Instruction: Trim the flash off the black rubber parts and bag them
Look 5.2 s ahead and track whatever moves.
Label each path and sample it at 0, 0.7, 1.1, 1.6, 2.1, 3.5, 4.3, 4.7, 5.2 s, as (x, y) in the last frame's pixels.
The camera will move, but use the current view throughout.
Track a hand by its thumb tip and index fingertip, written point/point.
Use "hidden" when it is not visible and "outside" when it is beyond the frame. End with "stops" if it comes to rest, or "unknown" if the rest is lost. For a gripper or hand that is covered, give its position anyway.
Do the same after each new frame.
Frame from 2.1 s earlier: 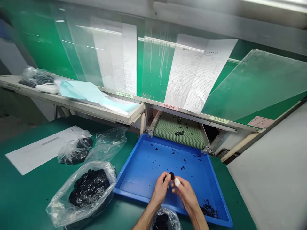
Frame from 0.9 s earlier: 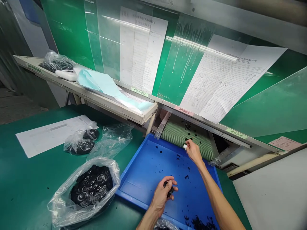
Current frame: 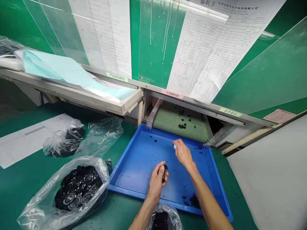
stack of black rubber discs: (164, 172) (166, 173) (169, 180) (160, 174) (161, 174) (164, 170) (161, 177) (167, 177) (178, 185)
left hand: (164, 164)/(166, 164) (166, 166)/(168, 168) (173, 170)/(172, 177) (161, 163)/(163, 163) (162, 165)/(163, 165) (165, 164)/(168, 169) (162, 163)/(163, 164) (167, 166)/(169, 170) (183, 182)/(177, 185)
right hand: (177, 147)/(171, 143) (174, 163)/(168, 162) (176, 173)/(171, 176) (187, 123)/(182, 119) (189, 114)/(186, 111) (171, 160)/(166, 164) (186, 116)/(184, 113) (174, 166)/(169, 162) (184, 179)/(177, 178)

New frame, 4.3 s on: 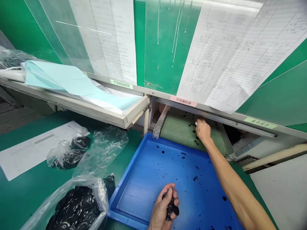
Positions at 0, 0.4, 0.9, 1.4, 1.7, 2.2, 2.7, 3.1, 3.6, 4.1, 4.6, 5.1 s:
stack of black rubber discs: (171, 206) (179, 207) (193, 219) outside outside hidden hidden hidden hidden hidden hidden hidden
slim white trimming tool: hidden hidden outside outside outside outside outside outside outside outside (211, 174) (196, 189)
small black rubber part: (224, 198) (224, 198) (224, 198) (224, 198) (224, 198) (224, 198) (221, 195) (218, 192) (191, 204) (185, 198) (169, 188) (170, 185)
left hand: (172, 186)/(173, 185) (178, 191)/(181, 194) (202, 220)/(193, 221) outside/(139, 227) outside/(78, 225) (121, 208)/(126, 199) (239, 208)/(238, 202) (230, 205)/(228, 197) (206, 224)/(202, 213) (195, 211)/(194, 206) (174, 192)/(172, 187) (179, 187)/(177, 177)
right hand: (198, 125)/(195, 121) (187, 190)/(181, 184) (201, 210)/(192, 207) outside/(209, 223) outside/(217, 225) outside outside outside outside/(204, 219) (202, 226)/(192, 209) (208, 170)/(203, 165) (186, 174)/(184, 173)

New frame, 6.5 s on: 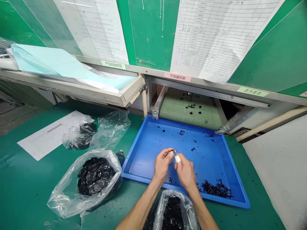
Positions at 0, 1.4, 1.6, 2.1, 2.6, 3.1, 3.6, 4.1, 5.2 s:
slim white trimming tool: (183, 162) (185, 165) (186, 164) (189, 162) (197, 147) (196, 134) (189, 153) (191, 157) (198, 136)
small black rubber part: (173, 151) (168, 149) (169, 149) (171, 149) (165, 155) hidden hidden hidden hidden
small black rubber part: hidden hidden hidden hidden hidden (186, 129) (177, 149) (178, 150) (170, 152)
left hand: (173, 153)/(173, 150) (168, 150)/(167, 148) (170, 150)/(169, 149) (172, 152)/(169, 148) (168, 149)/(167, 149) (171, 147)/(174, 146) (178, 150)/(179, 150) (178, 150)/(178, 148) (171, 149)/(170, 147)
right hand: (178, 160)/(173, 162) (177, 160)/(171, 156) (179, 160)/(172, 155) (179, 157)/(173, 154) (193, 141)/(188, 140) (190, 130)/(184, 128) (182, 151)/(174, 149) (188, 154)/(180, 146) (195, 133)/(190, 132)

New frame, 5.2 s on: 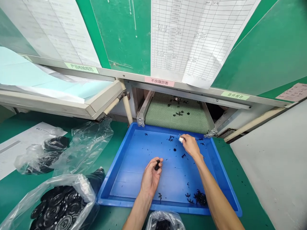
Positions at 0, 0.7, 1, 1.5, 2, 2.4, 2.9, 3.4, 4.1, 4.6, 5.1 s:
slim white trimming tool: (188, 142) (177, 169) (182, 172) (183, 177) (182, 179) (183, 178) (186, 181) (191, 155) (185, 146) (186, 156) (191, 164)
small black rubber part: (175, 149) (165, 162) (166, 161) (164, 160) (166, 162) (165, 161) (166, 162) (161, 161) hidden hidden hidden
small black rubber part: hidden hidden hidden hidden hidden hidden hidden hidden (173, 143) (172, 150) (172, 149)
left hand: (159, 161)/(158, 158) (164, 162)/(166, 160) (165, 163)/(165, 158) (162, 162)/(162, 157) (164, 164)/(164, 159) (164, 163)/(164, 158) (166, 164)/(164, 161) (163, 161)/(161, 159) (166, 145)/(171, 145) (171, 149)/(172, 147) (172, 150)/(171, 149)
right hand: (184, 139)/(180, 138) (170, 166)/(160, 164) (180, 169)/(171, 157) (175, 169)/(168, 163) (174, 168)/(167, 161) (176, 171)/(168, 162) (173, 170)/(168, 164) (187, 149)/(181, 147) (179, 142)/(172, 142) (182, 151)/(172, 144) (181, 158)/(173, 151)

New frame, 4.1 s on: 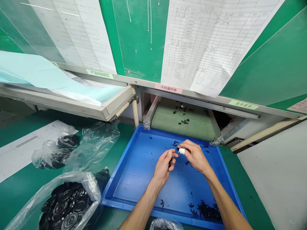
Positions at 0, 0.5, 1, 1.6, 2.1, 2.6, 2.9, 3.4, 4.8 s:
slim white trimming tool: (190, 153) (191, 163) (195, 172) (186, 169) (189, 171) (187, 162) (189, 131) (179, 163) (182, 164)
small black rubber part: (177, 149) (176, 157) (176, 156) (172, 151) (173, 153) (173, 153) (166, 157) hidden hidden
small black rubber part: hidden hidden hidden hidden hidden hidden hidden (170, 148) (173, 154)
left hand: (171, 151)/(175, 152) (176, 156)/(177, 153) (176, 157)/(175, 155) (173, 152)/(172, 151) (173, 154)/(171, 153) (173, 154)/(172, 152) (168, 151)/(168, 150) (170, 151)/(170, 146) (173, 154)/(173, 152)
right hand: (184, 148)/(177, 148) (187, 158)/(177, 150) (185, 165)/(178, 157) (179, 158)/(174, 154) (179, 160)/(175, 155) (183, 154)/(178, 154) (185, 129)/(181, 124) (171, 149)/(170, 149) (178, 158)/(172, 160)

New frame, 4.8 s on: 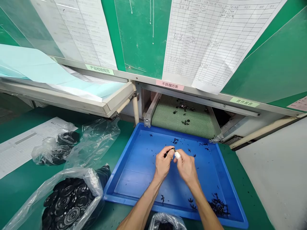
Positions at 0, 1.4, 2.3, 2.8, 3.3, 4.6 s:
slim white trimming tool: (183, 160) (184, 157) (191, 165) (184, 158) (199, 173) (210, 203)
left hand: (174, 150)/(174, 148) (173, 149)/(174, 146) (174, 150)/(173, 147) (173, 149)/(172, 147) (177, 157)/(175, 158) (154, 189)/(150, 193)
right hand: (179, 154)/(173, 156) (179, 152)/(173, 147) (181, 156)/(176, 149) (178, 153)/(174, 156) (188, 162)/(183, 160) (205, 199)/(197, 190)

